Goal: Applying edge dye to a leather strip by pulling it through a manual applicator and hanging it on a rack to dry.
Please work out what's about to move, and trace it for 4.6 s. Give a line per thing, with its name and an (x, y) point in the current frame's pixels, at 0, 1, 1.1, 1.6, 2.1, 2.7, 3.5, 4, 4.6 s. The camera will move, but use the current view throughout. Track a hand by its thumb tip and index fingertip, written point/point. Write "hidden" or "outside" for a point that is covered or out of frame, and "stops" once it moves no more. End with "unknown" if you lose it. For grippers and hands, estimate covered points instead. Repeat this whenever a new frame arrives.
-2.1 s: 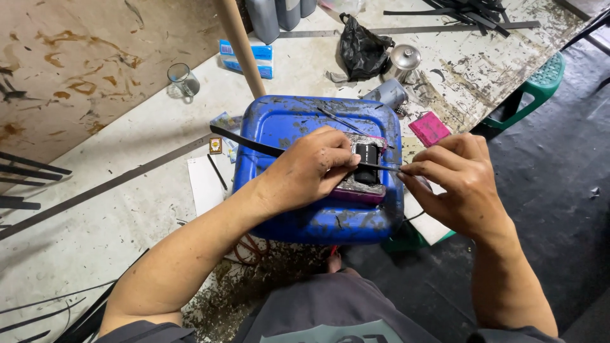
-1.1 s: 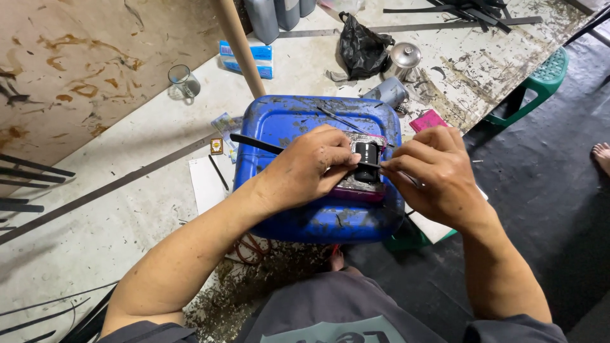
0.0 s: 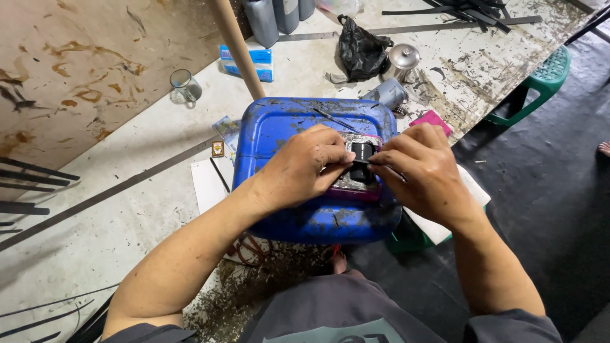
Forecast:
black leather strip: (364, 162) (382, 167) (384, 168) (398, 168) (414, 169) (420, 169) (418, 167) (418, 166) (404, 206)
left hand: (353, 163)/(344, 166) (354, 169)/(371, 160) (353, 170)/(375, 162) (370, 174)/(369, 173) (369, 163)/(388, 160) (377, 164)/(388, 164) (383, 163)/(384, 161) (388, 162)/(386, 160) (382, 242)/(373, 229)
right hand: (372, 165)/(375, 162) (385, 167)/(393, 167) (389, 168)/(396, 168) (408, 162)/(421, 169) (425, 166)/(439, 175) (435, 160)/(455, 175) (435, 154)/(448, 180) (436, 158)/(453, 187) (422, 222)/(430, 232)

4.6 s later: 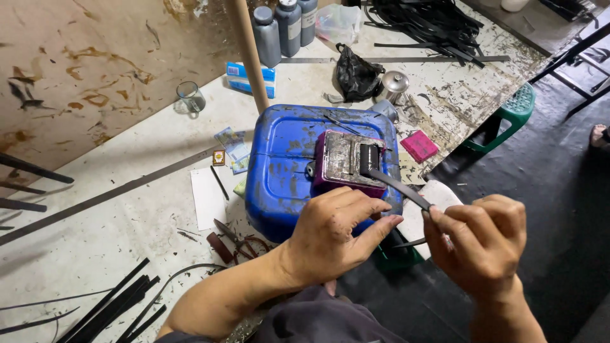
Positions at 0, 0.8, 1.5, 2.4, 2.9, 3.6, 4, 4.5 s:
black leather strip: (412, 195) (378, 268) outside outside outside outside outside outside
left hand: (398, 220)/(390, 209) (373, 279)/(373, 292) outside outside outside outside outside outside
right hand: (428, 210)/(436, 218) (393, 275)/(398, 276) outside outside outside outside outside outside

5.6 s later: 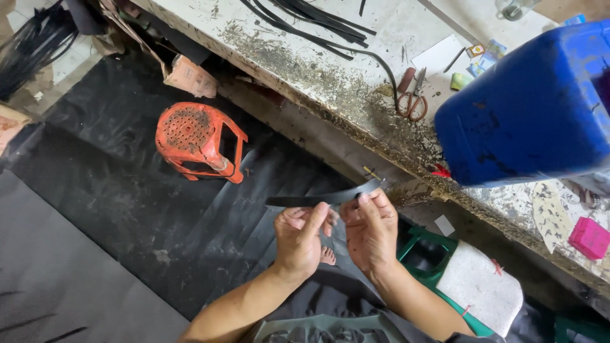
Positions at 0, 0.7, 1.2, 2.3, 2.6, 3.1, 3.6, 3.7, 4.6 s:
black leather strip: (332, 198) (318, 192) (315, 185) (325, 178) (330, 176) (346, 172) (374, 169) (380, 166) (409, 161)
left hand: (326, 211)/(327, 217) (314, 203)/(314, 213) (302, 196)/(303, 203) (302, 188)/(303, 195) (305, 187)/(308, 191) (308, 185)/(308, 192) (317, 182)/(317, 191) (315, 182)/(314, 198) (323, 185)/(321, 200)
right hand: (358, 194)/(357, 198) (341, 192)/(341, 195) (349, 181)/(347, 185) (355, 174)/(354, 179) (360, 171)/(356, 178) (357, 173)/(355, 179) (367, 173)/(365, 180) (378, 172)/(374, 179) (440, 153)/(438, 167)

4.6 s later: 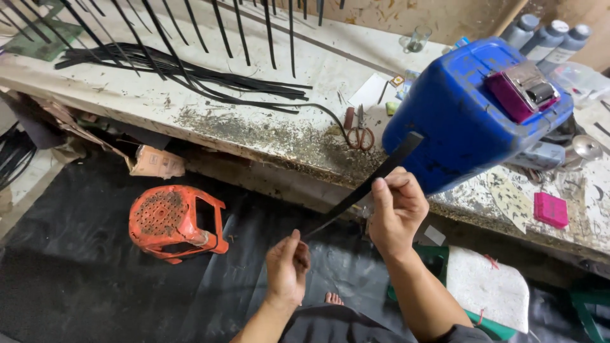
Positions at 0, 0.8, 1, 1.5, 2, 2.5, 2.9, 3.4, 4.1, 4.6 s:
black leather strip: (362, 191) (374, 204) (400, 212) outside outside outside outside outside hidden hidden
left hand: (298, 233)/(300, 247) (368, 207)/(361, 210) (394, 226)/(387, 226) (530, 314)/(525, 314) outside outside outside unknown
right hand: (379, 180)/(382, 191) (361, 215)/(368, 222) (382, 231)/(388, 240) (506, 319)/(508, 318) outside outside outside outside unknown

